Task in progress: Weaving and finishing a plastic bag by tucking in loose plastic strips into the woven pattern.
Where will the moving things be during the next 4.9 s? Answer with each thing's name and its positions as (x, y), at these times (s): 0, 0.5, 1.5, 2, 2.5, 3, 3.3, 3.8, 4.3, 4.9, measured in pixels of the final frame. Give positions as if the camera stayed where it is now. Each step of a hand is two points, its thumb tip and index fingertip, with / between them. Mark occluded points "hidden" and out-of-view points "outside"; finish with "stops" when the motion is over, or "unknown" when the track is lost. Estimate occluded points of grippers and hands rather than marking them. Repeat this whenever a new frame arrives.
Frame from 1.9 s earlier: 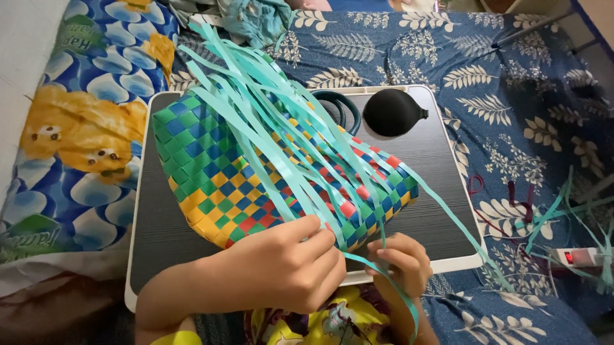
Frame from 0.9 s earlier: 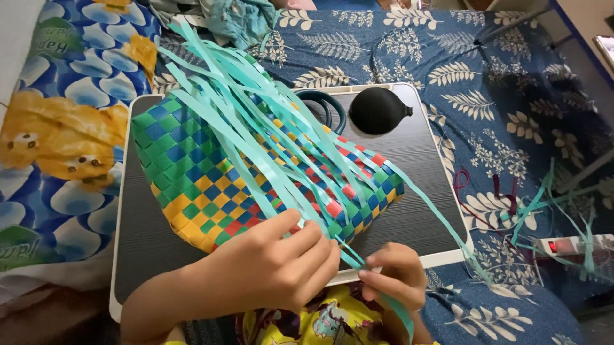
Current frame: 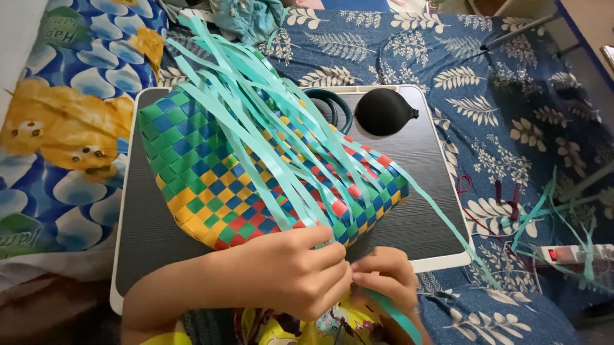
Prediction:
teal plastic strip: (379, 299) (377, 288) (397, 284) (392, 289) (391, 287) (392, 284) (392, 282) (395, 278) (394, 279) (383, 303)
left hand: (355, 276)/(324, 274) (352, 258)/(332, 254) (311, 255)/(290, 237) (294, 259)/(297, 239) (297, 270)/(290, 243) (290, 253)/(269, 255) (289, 256)/(268, 254) (292, 266)/(272, 253) (292, 263)/(272, 251) (290, 250)/(274, 254)
right hand: (354, 292)/(353, 275) (354, 276)/(349, 255) (366, 260)/(364, 252) (352, 262)/(347, 250) (350, 265)/(344, 250) (351, 259)/(348, 247) (353, 259)/(349, 244) (364, 250)/(363, 243) (359, 252)/(363, 245) (346, 264)/(346, 259)

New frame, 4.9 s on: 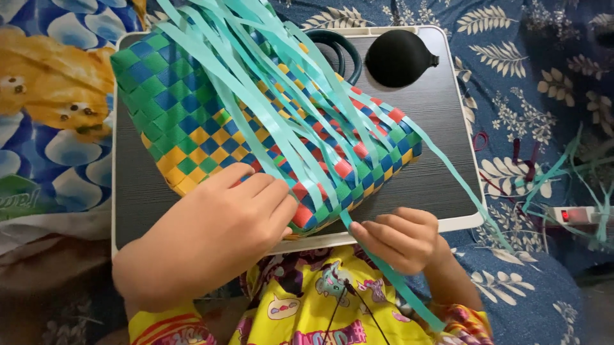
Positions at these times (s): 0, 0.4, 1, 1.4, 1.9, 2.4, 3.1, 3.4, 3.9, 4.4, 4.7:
teal plastic strip: (390, 273) (405, 261) (388, 279) (382, 278) (371, 289) (363, 287) (355, 294) (348, 296) stops
left hand: (289, 220)/(271, 224) (286, 209)/(268, 223) (285, 210)/(267, 220) (297, 203)/(269, 221) (301, 206)/(281, 209) (299, 201)/(279, 209) (295, 194)/(274, 214) (295, 195)/(275, 215) (283, 190)/(260, 217) (282, 192)/(249, 226) (277, 192)/(251, 228)
right hand: (351, 232)/(350, 228) (360, 228)/(361, 220) (354, 227)/(355, 224) (348, 224)/(347, 223) (337, 242)/(337, 240) (328, 237)/(330, 233) (318, 247)/(322, 246) (319, 244)/(318, 242) (310, 236)/(311, 230) (313, 246)/(310, 239) (309, 241)/(312, 237)

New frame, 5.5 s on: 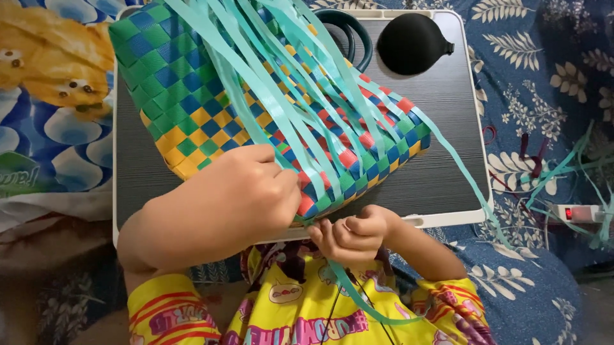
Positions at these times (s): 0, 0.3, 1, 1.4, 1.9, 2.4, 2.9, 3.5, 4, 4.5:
multicolored woven plastic bag: (259, 107) (258, 106) (260, 105) (259, 105) (261, 103) (262, 106) (263, 107) (265, 106) (271, 106) (264, 101)
teal plastic strip: (347, 286) (343, 285) (333, 287) (346, 279) (327, 257) (322, 252) (327, 250) (336, 261) (331, 220) (309, 216)
left hand: (284, 182)/(252, 218) (282, 183)/(251, 221) (289, 181)/(258, 214) (284, 179)/(255, 213) (286, 178)/(255, 214) (282, 176)/(256, 213) (287, 180)/(260, 210) (283, 176)/(264, 211) (315, 242)/(283, 199) (334, 164)/(286, 173)
right hand: (309, 233)/(318, 227) (305, 230)/(309, 224) (316, 222)/(311, 220) (324, 225)/(315, 222) (314, 228)/(317, 233) (319, 227)/(330, 237) (316, 220)/(320, 224) (321, 243)/(323, 245) (326, 221)/(329, 232) (339, 192)/(338, 161)

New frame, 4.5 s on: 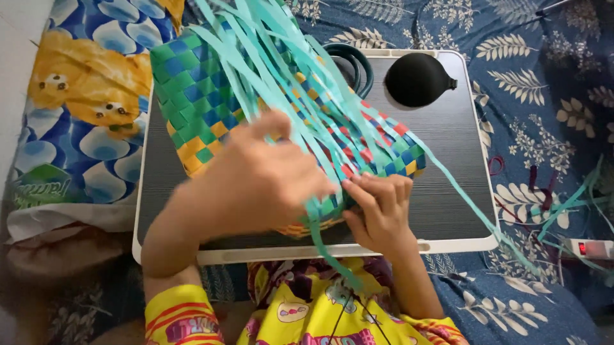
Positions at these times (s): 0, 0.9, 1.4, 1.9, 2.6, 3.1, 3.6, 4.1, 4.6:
multicolored woven plastic bag: (280, 127) (281, 135) (276, 129) (286, 127) (308, 127) (272, 124) (272, 118) (280, 122) (286, 123)
teal plastic strip: (316, 230) (331, 110) (237, 104) (231, 88) stops
left hand: (340, 183)/(296, 190) (288, 102)/(258, 57) (317, 196)/(299, 201) (321, 220)/(326, 177) (304, 200)/(327, 147) (241, 193)/(271, 140) (277, 214)/(299, 159) (331, 213)/(339, 165) (340, 195)/(345, 151)
right hand: (344, 212)/(345, 183) (348, 213)/(350, 186) (351, 208)/(350, 188) (603, 239)/(608, 231) (488, 231)/(496, 237) (489, 215)/(502, 224) (521, 194)/(524, 184) (531, 213)/(524, 213) outside

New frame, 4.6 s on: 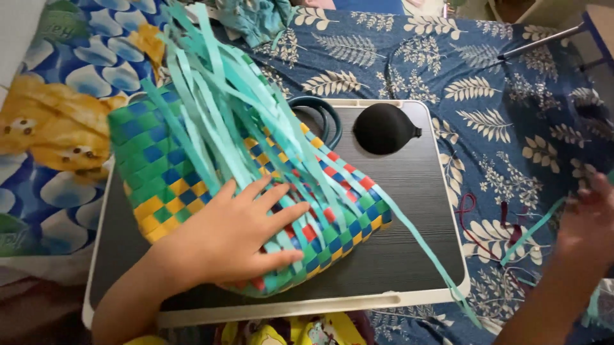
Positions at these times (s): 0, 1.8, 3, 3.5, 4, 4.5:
multicolored woven plastic bag: (242, 184) (231, 207) stops
teal plastic strip: (597, 187) (265, 264) (277, 279) (323, 330) (396, 323) outside
left hand: (300, 255)/(308, 206) (299, 322)/(293, 301) outside/(334, 320) outside (326, 324)/(335, 306) outside
right hand: (604, 189)/(600, 179) outside (430, 291)/(474, 291) outside (488, 344)/(477, 343) outside/(405, 338)

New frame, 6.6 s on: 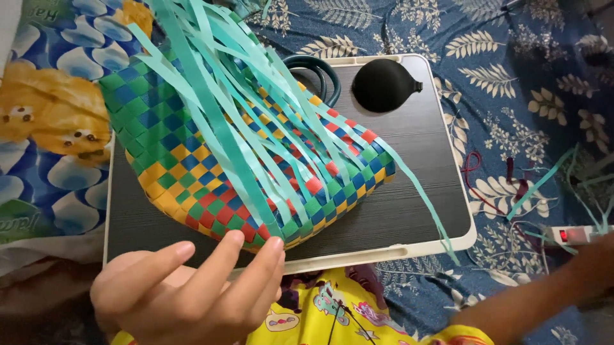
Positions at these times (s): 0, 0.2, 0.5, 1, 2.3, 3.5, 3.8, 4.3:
multicolored woven plastic bag: (240, 155) (240, 155) (240, 155) (240, 155) (251, 148) (252, 147) (252, 147) (256, 139)
teal plastic strip: hidden hidden (509, 269) (366, 239) (372, 225) (354, 218) (350, 215) (352, 200)
left hand: (286, 295)/(272, 257) (294, 310)/(275, 261) (255, 220)/(244, 201) (169, 109)/(145, 110) (129, 52)/(122, 79) (148, 52)/(130, 66) (146, 51)/(129, 65) (155, 54)/(130, 68)

